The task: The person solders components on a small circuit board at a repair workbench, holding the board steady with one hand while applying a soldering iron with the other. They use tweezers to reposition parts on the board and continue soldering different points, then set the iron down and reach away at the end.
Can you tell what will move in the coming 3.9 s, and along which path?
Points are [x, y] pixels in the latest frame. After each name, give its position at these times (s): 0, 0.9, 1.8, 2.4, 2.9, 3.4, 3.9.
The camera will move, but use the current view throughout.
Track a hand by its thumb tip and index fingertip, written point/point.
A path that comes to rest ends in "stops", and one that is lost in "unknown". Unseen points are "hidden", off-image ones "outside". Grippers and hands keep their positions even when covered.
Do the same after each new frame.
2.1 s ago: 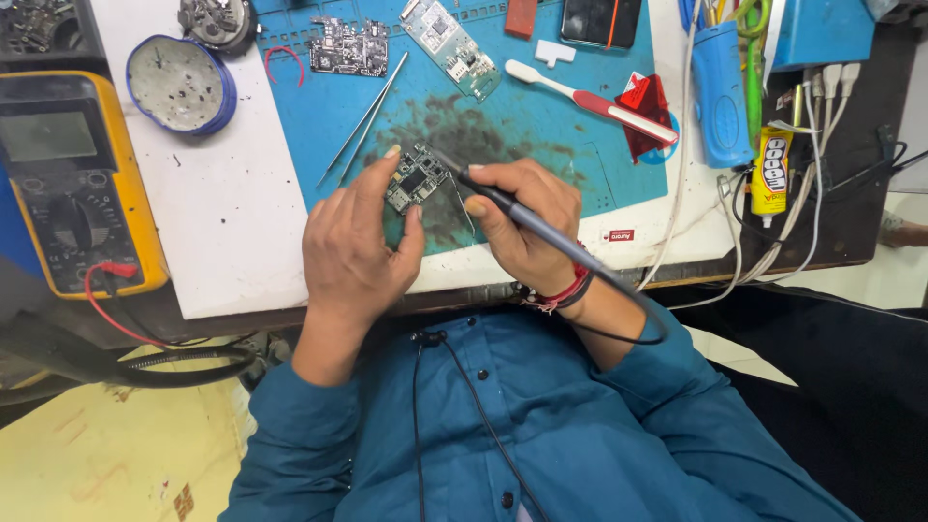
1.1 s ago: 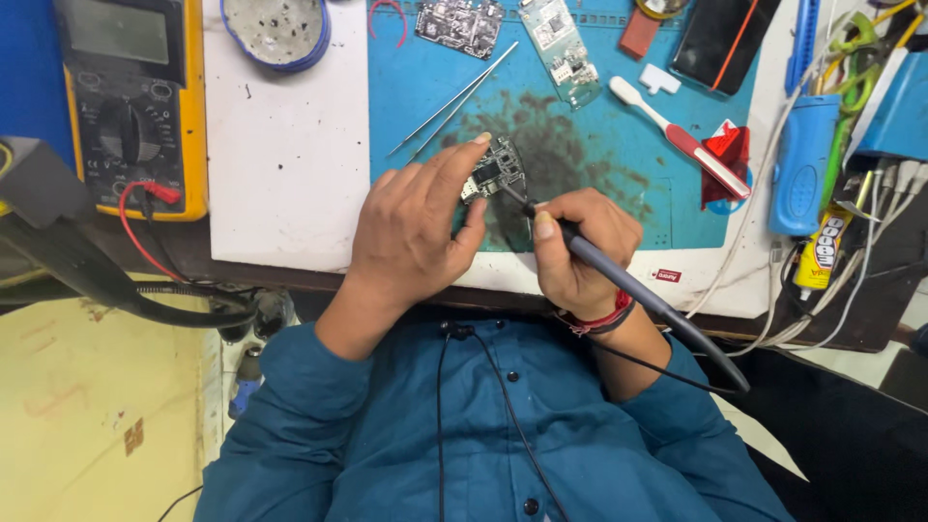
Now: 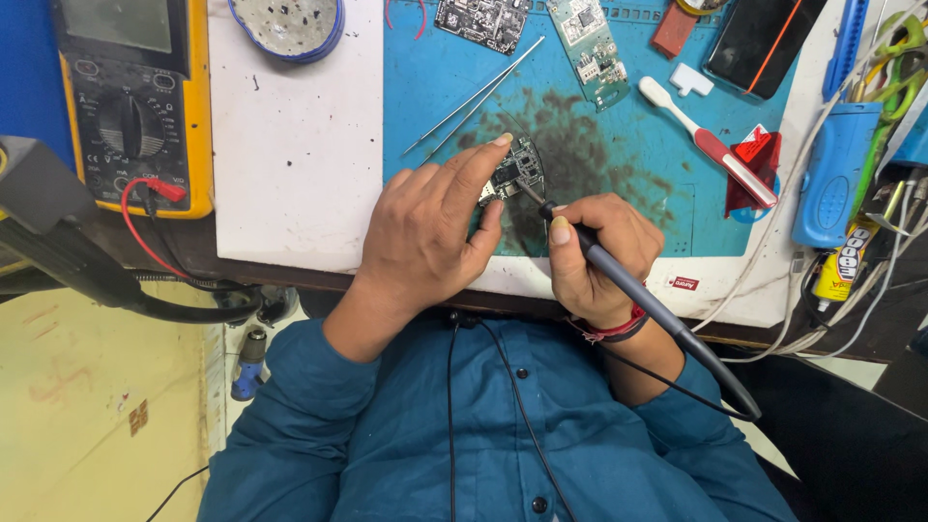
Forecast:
small dark circuit board with thin wires: [510, 171] [498, 158] [495, 163] [506, 159] [513, 147] [512, 148] [508, 157]
grey soldering iron: [621, 278] [608, 271] [605, 277] [617, 269] [627, 258] [625, 255] [617, 264]
left hand: [493, 207]/[502, 134] [483, 191]/[487, 120] [480, 196]/[484, 126] [492, 193]/[498, 122] [499, 183]/[506, 106] [497, 185]/[504, 110] [495, 190]/[500, 116]
right hand: [556, 216]/[566, 217] [540, 201]/[548, 201] [535, 208]/[543, 206] [549, 202]/[555, 201] [558, 192]/[566, 197] [558, 192]/[566, 197] [554, 200]/[562, 204]

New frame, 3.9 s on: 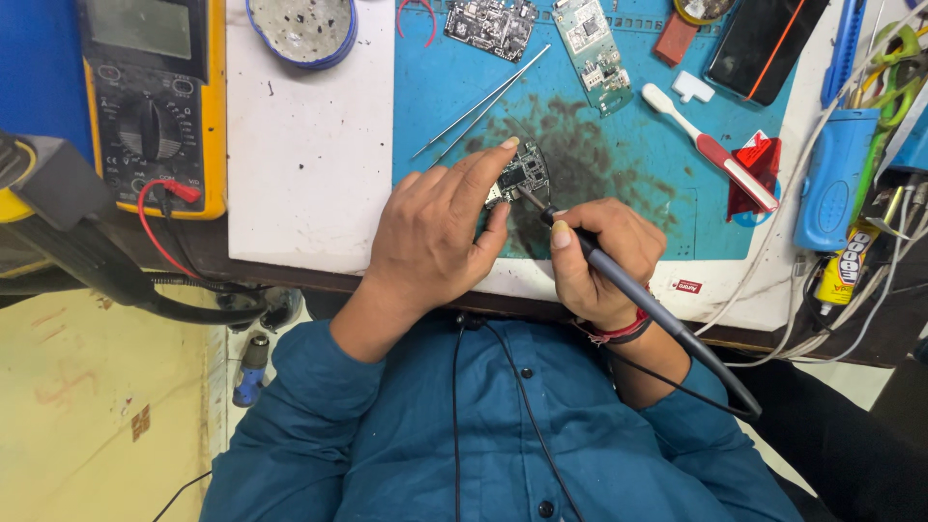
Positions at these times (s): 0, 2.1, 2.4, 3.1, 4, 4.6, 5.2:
small dark circuit board with thin wires: [516, 175] [529, 163] [529, 164] [527, 160] [525, 165] [526, 168] [524, 173]
grey soldering iron: [624, 281] [645, 272] [646, 272] [638, 269] [630, 272] [629, 276] [624, 280]
right hand: [561, 217]/[569, 221] [583, 206]/[591, 209] [584, 206]/[592, 210] [574, 204]/[581, 209] [568, 211]/[577, 213] [567, 215]/[574, 217] [562, 221]/[569, 223]

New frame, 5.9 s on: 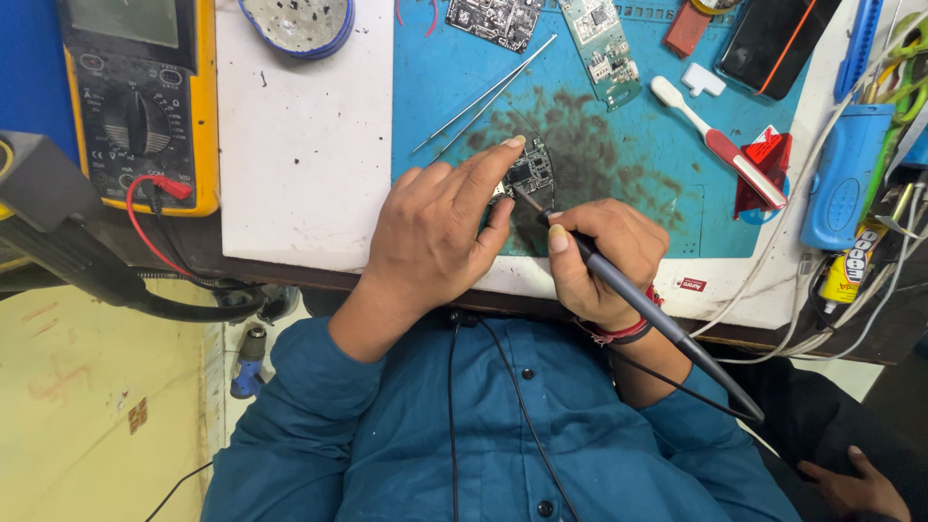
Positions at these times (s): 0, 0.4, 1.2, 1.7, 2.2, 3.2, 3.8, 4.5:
small dark circuit board with thin wires: [522, 170] [522, 169] [523, 168] [523, 167] [522, 167] [520, 168] [509, 184] [514, 198]
grey soldering iron: [619, 281] [623, 283] [625, 280] [624, 279] [625, 280] [567, 239] [571, 258] [611, 306]
left hand: [506, 205]/[514, 137] [506, 205]/[515, 134] [500, 201]/[511, 127] [498, 201]/[512, 127] [498, 200]/[509, 125] [494, 198]/[511, 127] [481, 205]/[498, 143] [485, 219]/[503, 160]
right hand: [556, 223]/[562, 223] [560, 225]/[566, 223] [559, 218]/[568, 220] [561, 217]/[567, 221] [561, 215]/[567, 220] [537, 192]/[555, 152] [525, 221]/[575, 174] [543, 251]/[552, 242]

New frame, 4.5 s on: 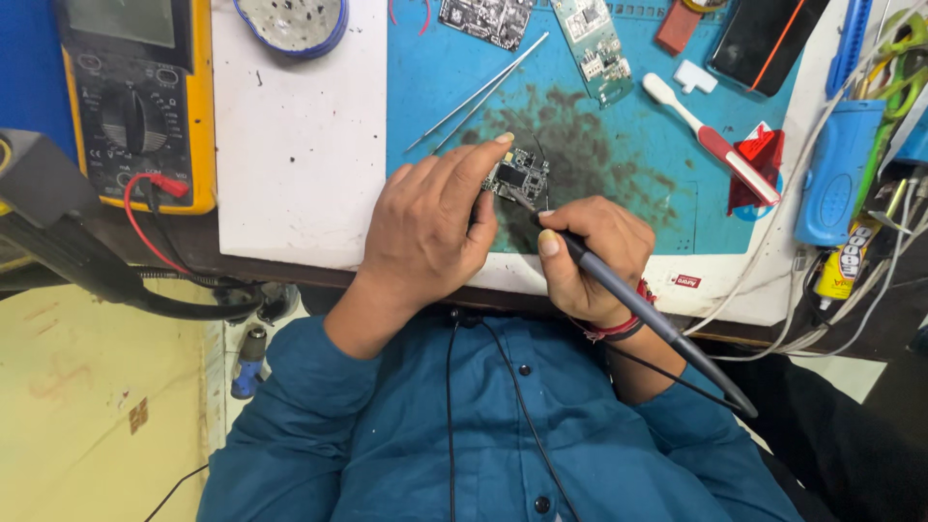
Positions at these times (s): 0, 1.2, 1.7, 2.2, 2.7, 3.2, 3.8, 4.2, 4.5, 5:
left hand: [485, 198]/[503, 134] [489, 201]/[506, 140] [490, 204]/[507, 143] [489, 201]/[506, 143] [491, 204]/[509, 146] [494, 207]/[514, 143] [502, 217]/[509, 143] stops
right hand: [544, 230]/[553, 220] [533, 232]/[543, 220] [548, 233]/[557, 225] [540, 227]/[549, 220] [542, 231]/[549, 225] [561, 238]/[567, 232] [561, 232]/[569, 234] stops

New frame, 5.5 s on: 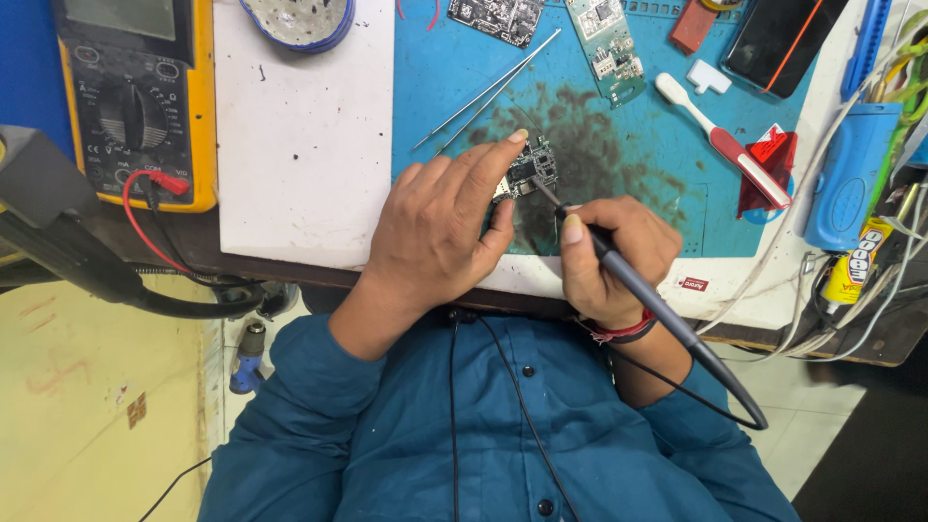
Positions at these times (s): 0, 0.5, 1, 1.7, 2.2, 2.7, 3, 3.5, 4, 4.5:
small dark circuit board with thin wires: [525, 168] [525, 171] [525, 171] [527, 163] [533, 124] [547, 121] [541, 163] [541, 200] stops
grey soldering iron: [632, 280] [634, 280] [635, 281] [632, 276] [661, 189] [683, 165] [667, 225] [660, 293] stops
left hand: [505, 205]/[517, 129] [506, 206]/[518, 134] [505, 205]/[516, 132] [507, 200]/[520, 126] [534, 165]/[519, 74] [541, 161]/[554, 70] [538, 198]/[545, 110] [536, 234]/[539, 152] [541, 241]/[544, 161] [540, 240]/[543, 164]
right hand: [571, 214]/[580, 216] [575, 213]/[582, 217] [576, 213]/[586, 217] [571, 201]/[577, 203] [621, 128]/[623, 118] [631, 117]/[641, 96] [612, 173]/[614, 169] [601, 233]/[606, 235] [590, 237]/[600, 233] [590, 237]/[599, 232]

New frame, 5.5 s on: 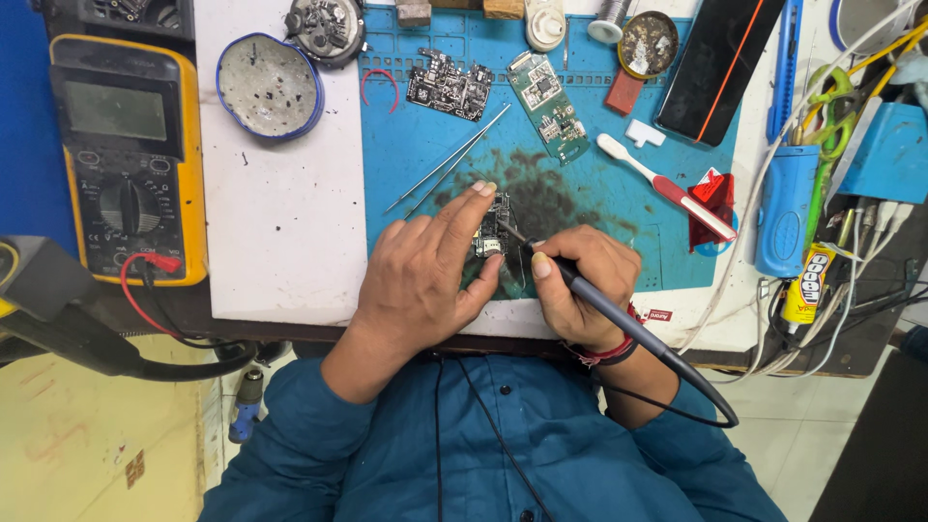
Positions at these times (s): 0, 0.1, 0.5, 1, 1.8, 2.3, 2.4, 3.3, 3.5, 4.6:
left hand: [495, 257]/[485, 184] [495, 257]/[483, 184] [492, 257]/[483, 184] [491, 263]/[485, 187] [484, 259]/[483, 226] stops

